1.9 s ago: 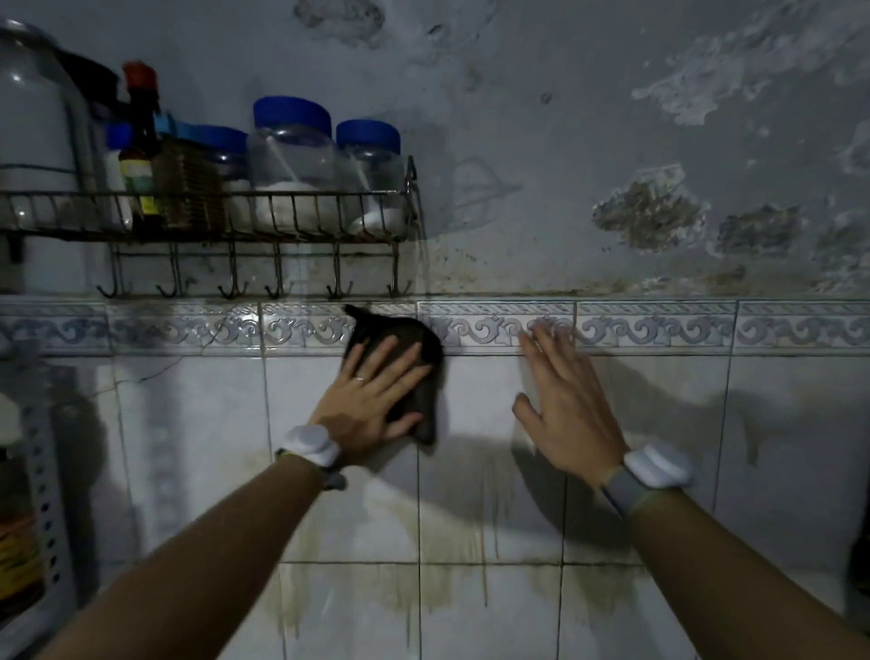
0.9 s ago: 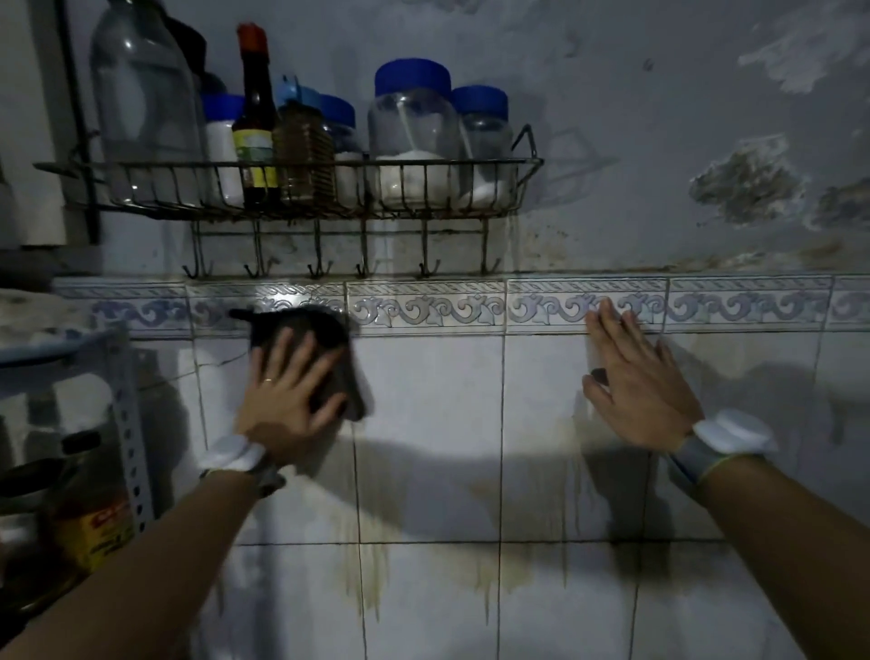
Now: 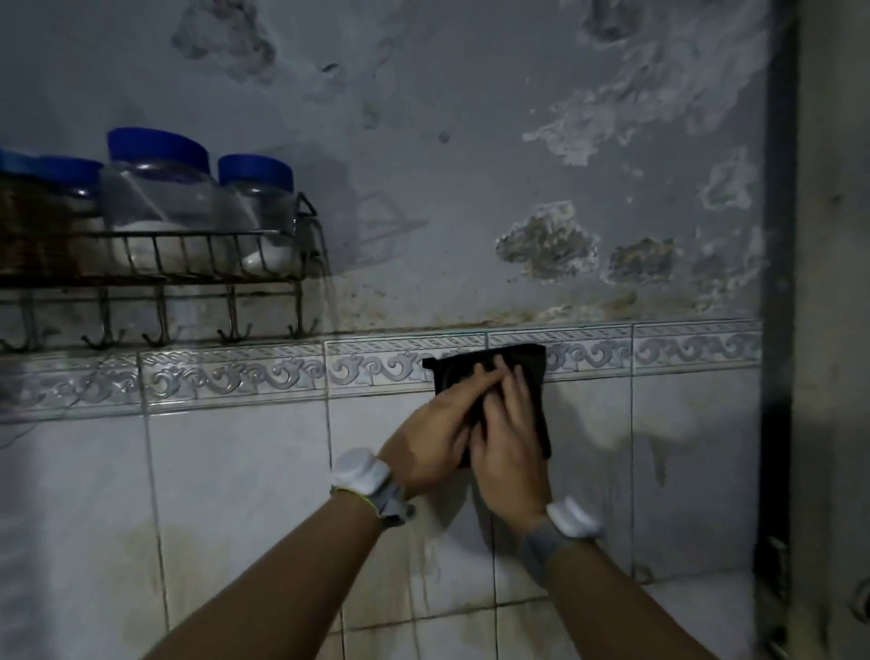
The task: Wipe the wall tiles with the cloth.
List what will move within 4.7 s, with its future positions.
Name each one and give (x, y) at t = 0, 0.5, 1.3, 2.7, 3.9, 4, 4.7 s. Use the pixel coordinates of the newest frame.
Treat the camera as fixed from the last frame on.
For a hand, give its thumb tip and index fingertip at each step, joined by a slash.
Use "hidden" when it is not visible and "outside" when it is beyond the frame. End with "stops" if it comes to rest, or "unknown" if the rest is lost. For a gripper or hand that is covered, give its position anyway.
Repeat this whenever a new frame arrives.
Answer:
dark cleaning cloth: (492, 397) (585, 424) (663, 416) (656, 443) (676, 368) (611, 374) (703, 380)
left hand: (472, 416)/(499, 370) (432, 315)/(422, 285) (437, 318)/(424, 277) (436, 318)/(429, 280) (430, 317)/(422, 279) stops
right hand: (483, 412)/(485, 367) (551, 426)/(557, 384) (628, 413)/(652, 377) (623, 440)/(641, 397) (646, 353)/(682, 334) (587, 359)/(620, 329) (679, 368)/(707, 340)

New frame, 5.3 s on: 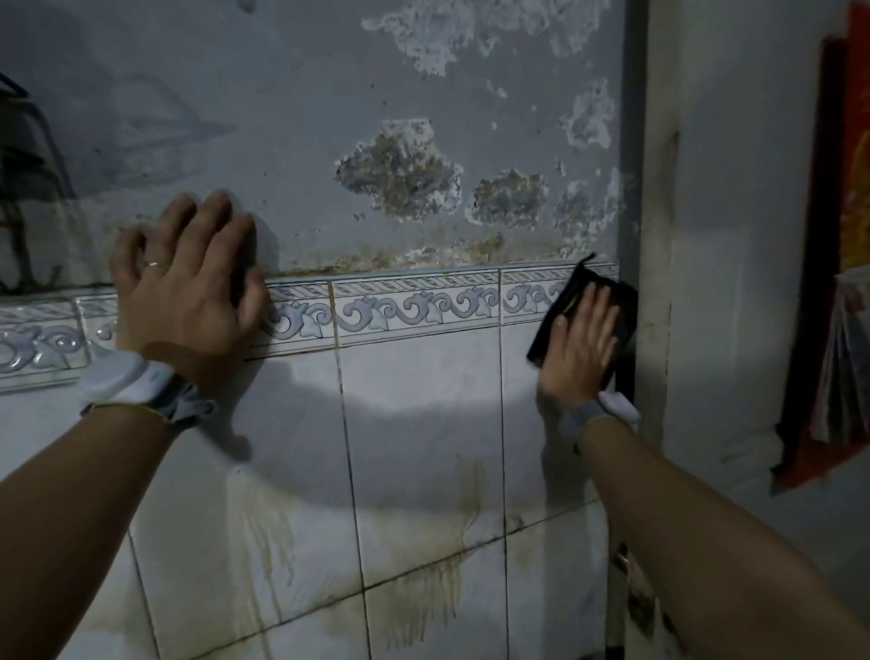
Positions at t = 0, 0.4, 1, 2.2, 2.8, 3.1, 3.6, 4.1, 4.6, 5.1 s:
dark cleaning cloth: (586, 324) (585, 315) (286, 348) outside outside outside outside outside outside outside
left hand: (247, 262)/(230, 209) (244, 259)/(232, 209) (95, 308)/(104, 271) outside outside outside outside outside outside outside
right hand: (564, 315)/(593, 289) (567, 299)/(599, 283) (222, 353)/(268, 293) (167, 408)/(187, 317) (166, 398)/(195, 321) (156, 403)/(190, 320) (158, 398)/(196, 318) (146, 395)/(196, 306) (161, 351)/(188, 281) (170, 346)/(196, 281)

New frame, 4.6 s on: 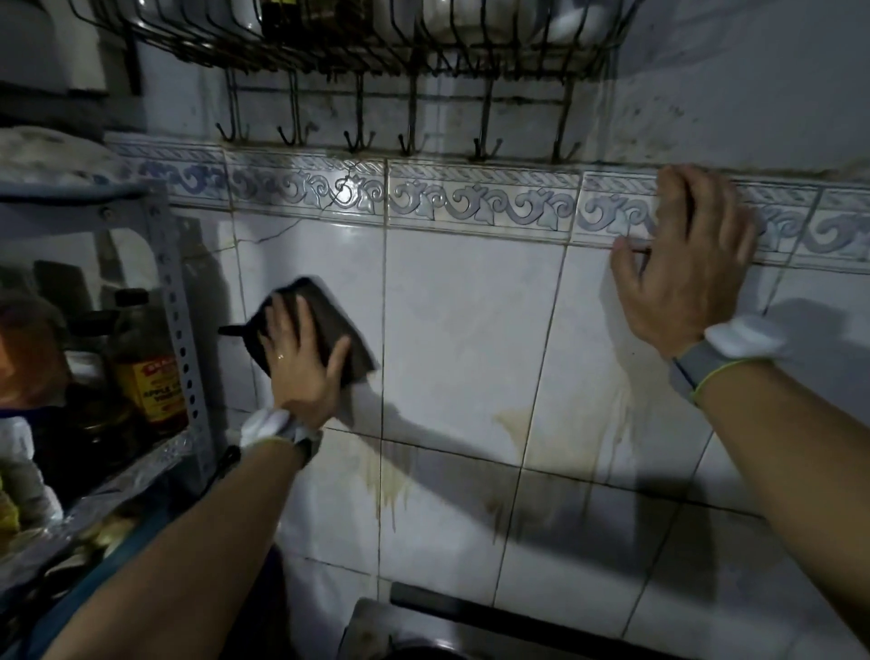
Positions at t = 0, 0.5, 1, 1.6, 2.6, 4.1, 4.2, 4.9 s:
dark cleaning cloth: (306, 337) (399, 437) (383, 283) (321, 413) (404, 444) (372, 299) (402, 370) (549, 256)
left hand: (347, 335)/(306, 299) (433, 454)/(426, 411) (437, 274)/(388, 239) (359, 411)/(318, 385) (440, 450)/(412, 406) (416, 299)/(378, 255) (449, 380)/(432, 334) (602, 257)/(557, 203)
right hand: (627, 233)/(679, 170) (627, 231)/(677, 172) (626, 229)/(678, 172) (621, 230)/(681, 171) (621, 230)/(686, 171) (619, 233)/(684, 171) (621, 233)/(683, 172) (687, 235)/(687, 177)

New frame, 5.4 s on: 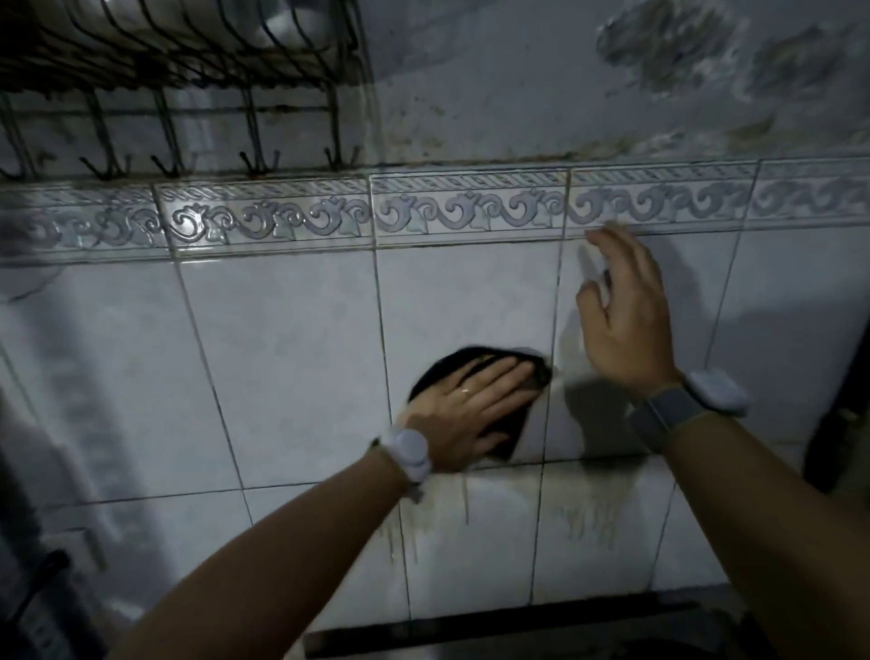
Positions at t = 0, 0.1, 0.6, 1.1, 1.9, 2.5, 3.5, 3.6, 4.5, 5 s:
dark cleaning cloth: (478, 397) (399, 401) (454, 288) (639, 280) (635, 367) (736, 340) (789, 419) (766, 421) (740, 470) (522, 504)
left hand: (505, 419)/(526, 375) (430, 417)/(436, 370) (513, 283)/(470, 230) (667, 287)/(683, 261) (543, 224)/(543, 181) (546, 227)/(543, 180) (548, 227)/(549, 180) (549, 226)/(548, 180) (558, 236)/(550, 179) (556, 233)/(548, 180)
right hand: (592, 278)/(591, 234) (600, 294)/(595, 250) (660, 340)/(650, 299) (680, 325)/(675, 287) (604, 362)/(649, 337) (726, 314)/(771, 308) (793, 401)/(828, 392) (754, 404)/(789, 393) (749, 450)/(764, 447) (504, 513)/(515, 473)

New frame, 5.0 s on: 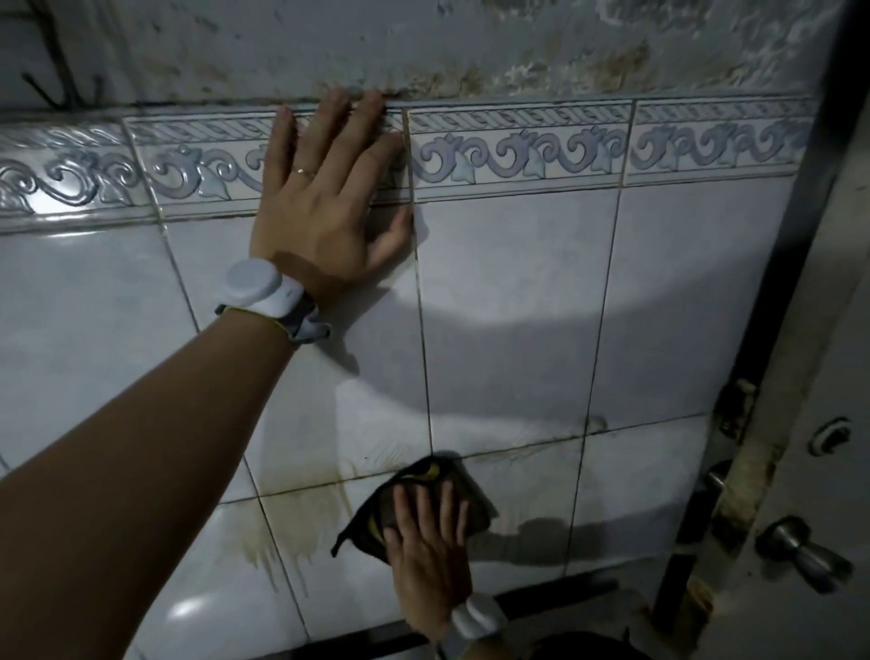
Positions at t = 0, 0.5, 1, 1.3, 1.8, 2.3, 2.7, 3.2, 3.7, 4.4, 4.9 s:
dark cleaning cloth: (415, 509) (545, 418) (319, 532) (426, 477) (271, 569) (301, 487) (272, 611) (343, 491) (297, 494) (372, 521) (477, 495)
left hand: (401, 194)/(383, 125) (358, 189)/(350, 143) (75, 330)/(34, 272) (78, 330)/(35, 268) (77, 332)/(35, 272) (78, 336)/(35, 275) (77, 337)/(34, 277) (76, 338)/(33, 277) (77, 339)/(34, 279) (212, 344)/(193, 304) (367, 356)/(346, 307)
right hand: (394, 522)/(407, 475) (539, 404)/(578, 386) (296, 535)/(322, 492) (416, 457)/(468, 447) (248, 576)/(272, 530) (274, 480)/(323, 439) (262, 619)/(265, 574) (329, 486)/(365, 458) (273, 508)/(286, 461) (341, 542)/(372, 502) unknown

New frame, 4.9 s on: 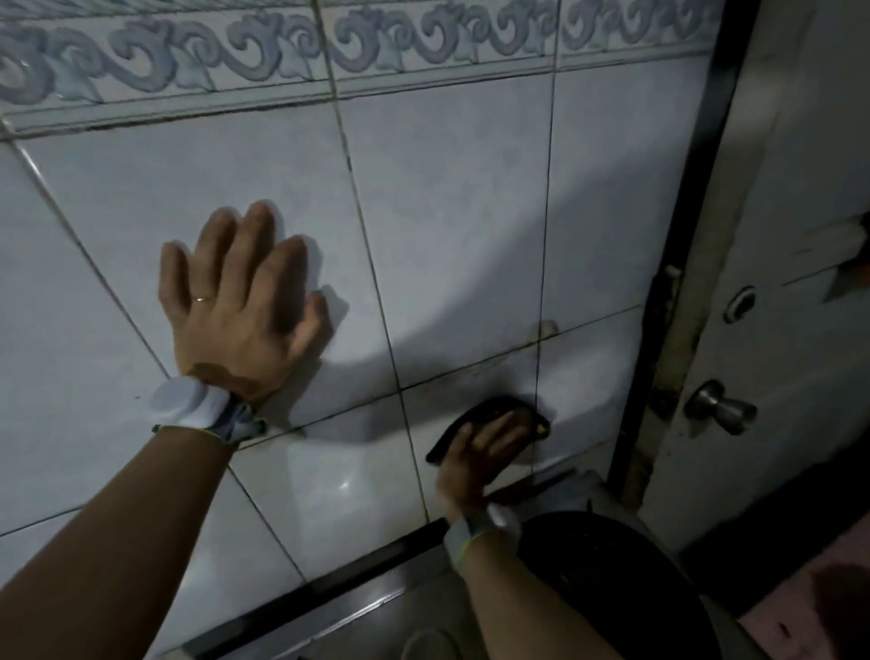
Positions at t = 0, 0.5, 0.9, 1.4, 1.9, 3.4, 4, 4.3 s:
dark cleaning cloth: (446, 415) (541, 373) (494, 334) (571, 254) (318, 258) (212, 509) (261, 357) (165, 517)
left hand: (313, 286)/(278, 234) (314, 289)/(289, 238) (307, 290)/(281, 233) (311, 287)/(292, 235) (337, 292)/(323, 254) (243, 490)/(215, 468) (320, 350)/(267, 306) (217, 487)/(169, 473)

